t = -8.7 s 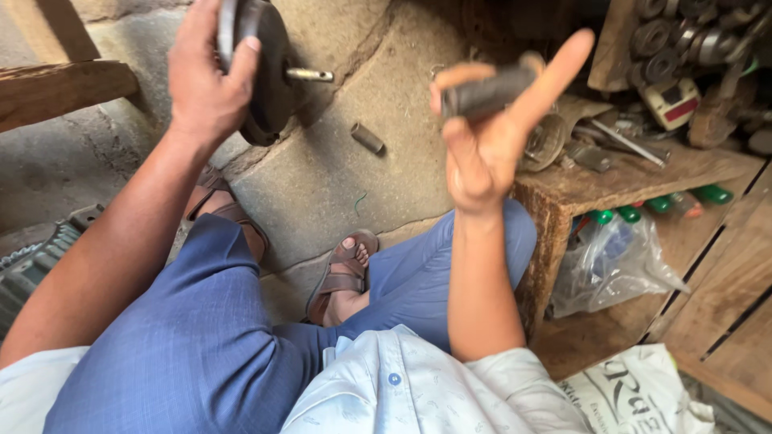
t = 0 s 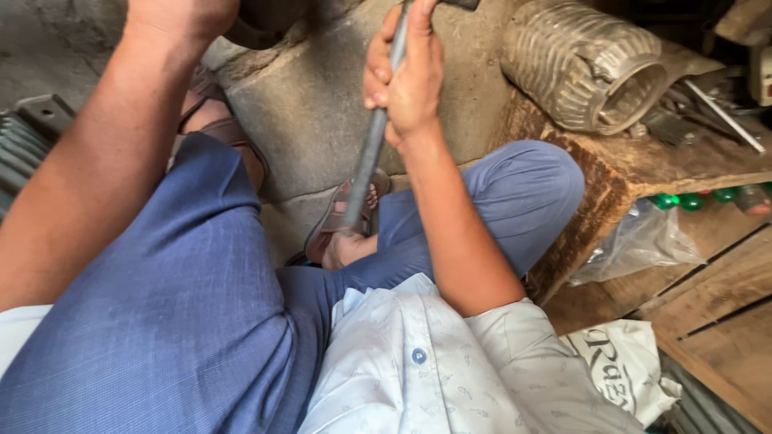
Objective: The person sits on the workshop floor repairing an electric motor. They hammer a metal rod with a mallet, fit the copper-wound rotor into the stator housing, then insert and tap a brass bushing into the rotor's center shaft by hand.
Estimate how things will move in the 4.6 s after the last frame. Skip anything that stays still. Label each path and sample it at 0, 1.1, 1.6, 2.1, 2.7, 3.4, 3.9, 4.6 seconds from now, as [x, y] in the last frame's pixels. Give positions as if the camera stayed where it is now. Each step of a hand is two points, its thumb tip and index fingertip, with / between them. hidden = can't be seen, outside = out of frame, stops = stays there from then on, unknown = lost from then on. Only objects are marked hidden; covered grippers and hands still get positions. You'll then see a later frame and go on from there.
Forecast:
round motor housing with copper windings: hidden hidden [353, 16] [355, 39] [335, 40] [419, 128] [453, 169] [382, 137]
hammer with gray metal handle: [381, 108] [445, 76] [443, 22] stops
right hand: [434, 8]/[387, 35] outside outside [449, 57]/outside [429, 100]/[481, 15] [472, 202]/[536, 142] [523, 226]/[563, 177] [450, 183]/[491, 119]

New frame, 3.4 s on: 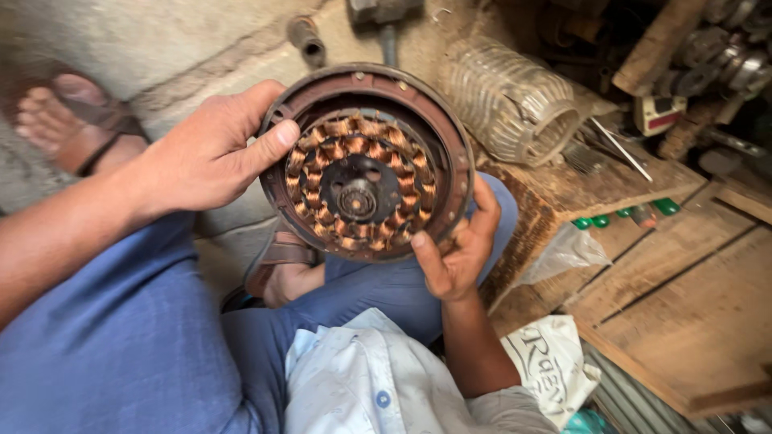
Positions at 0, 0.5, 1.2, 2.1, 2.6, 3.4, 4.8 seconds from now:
round motor housing with copper windings: [365, 164] [401, 203] [328, 175] [391, 131] [380, 129] outside [210, 1]
left hand: [299, 130]/[293, 120] [342, 168]/[333, 160] [246, 169]/[252, 157] [333, 89]/[334, 94] [315, 88]/[324, 92] [211, 26]/[239, 27] outside
right hand: [421, 234]/[475, 174] [469, 254]/[500, 205] [399, 218]/[433, 153] [448, 186]/[493, 129] [433, 191]/[482, 123] outside outside

